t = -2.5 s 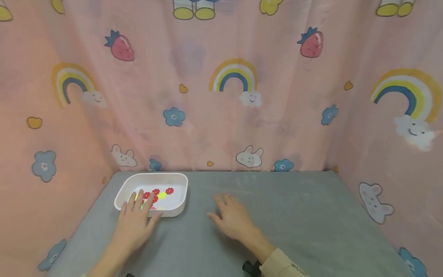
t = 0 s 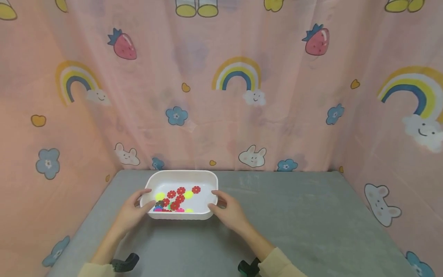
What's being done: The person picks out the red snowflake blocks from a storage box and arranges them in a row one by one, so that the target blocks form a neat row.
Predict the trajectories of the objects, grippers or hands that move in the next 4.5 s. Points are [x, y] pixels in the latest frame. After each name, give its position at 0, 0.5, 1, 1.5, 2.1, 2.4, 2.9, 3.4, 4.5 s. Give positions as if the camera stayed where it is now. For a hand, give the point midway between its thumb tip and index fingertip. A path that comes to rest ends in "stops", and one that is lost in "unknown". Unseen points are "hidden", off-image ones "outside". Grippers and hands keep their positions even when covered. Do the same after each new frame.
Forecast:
white plastic storage box: [180, 195] [195, 205] [200, 216] [199, 220] stops
red snowflake block: [196, 190] [210, 200] [214, 211] [213, 214] [213, 213] [213, 213] [213, 213] [213, 213] [207, 216]
red snowflake block: [174, 205] [189, 217] [193, 228] [192, 232] stops
red snowflake block: hidden [183, 223] [187, 234] [186, 239] stops
red snowflake block: hidden [179, 222] [182, 233] [181, 238] stops
left hand: [161, 195] [175, 205] [180, 216] [178, 221] [177, 216] [178, 212] stops
right hand: [216, 198] [231, 210] [236, 221] [235, 225] [237, 214] [233, 209] [221, 208] [213, 209] [212, 216]

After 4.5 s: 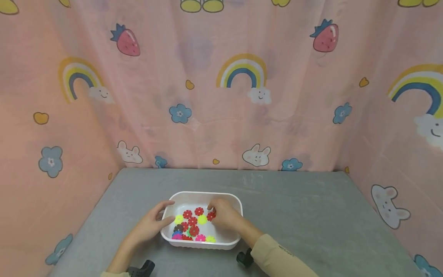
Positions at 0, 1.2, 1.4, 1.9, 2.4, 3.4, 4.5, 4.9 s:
red snowflake block: [211, 215] [208, 220] [206, 219] [211, 216] [227, 207] [257, 199] [250, 202] [250, 202]
right hand: [216, 215] [213, 219] [212, 218] [218, 216] [235, 205] [265, 197] [259, 192] [253, 187]

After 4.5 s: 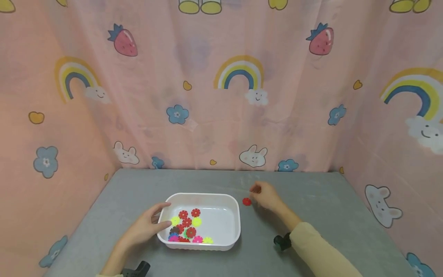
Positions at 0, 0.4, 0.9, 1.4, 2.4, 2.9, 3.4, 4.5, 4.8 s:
red snowflake block: [191, 232] [191, 232] [191, 232] [191, 232] [191, 232] [192, 232] [193, 231] [217, 211] [232, 203]
right hand: [256, 192] [250, 187] [229, 196] [209, 210] [197, 232] [199, 232] [200, 230] [224, 209] [239, 200]

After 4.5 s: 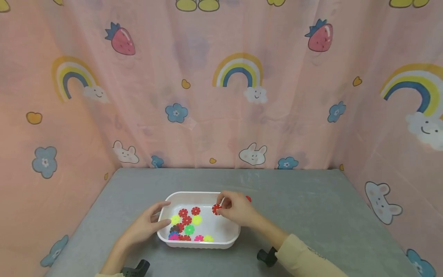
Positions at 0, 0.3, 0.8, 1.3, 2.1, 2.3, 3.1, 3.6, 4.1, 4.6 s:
red snowflake block: [217, 209] [231, 201] [249, 192] [254, 196] stops
right hand: [224, 208] [238, 198] [256, 191] [261, 194] [263, 193] [261, 190] [234, 193] [214, 203] [199, 221] [191, 232]

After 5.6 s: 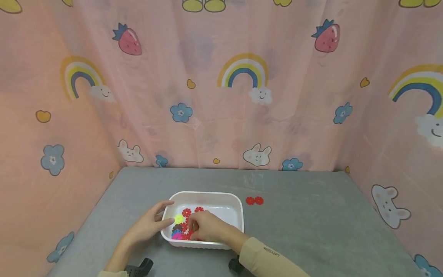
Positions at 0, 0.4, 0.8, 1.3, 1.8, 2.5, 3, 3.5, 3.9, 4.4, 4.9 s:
red snowflake block: [190, 235] [194, 232] [200, 222] [215, 212] [237, 204] [262, 198] [266, 200] stops
right hand: [197, 233] [201, 229] [208, 220] [223, 210] [245, 202] [268, 197] [275, 197] [276, 199] [276, 196] [267, 190] [246, 188]

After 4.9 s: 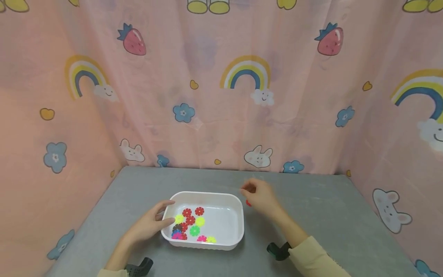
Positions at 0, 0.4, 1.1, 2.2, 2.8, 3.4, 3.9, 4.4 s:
red snowflake block: [184, 237] [184, 237] [184, 237] [184, 237] [185, 236] [186, 235] [188, 231] [201, 221]
right hand: [247, 190] [228, 198] [196, 225] [191, 233] [190, 236] [193, 234] [197, 229] [210, 220]

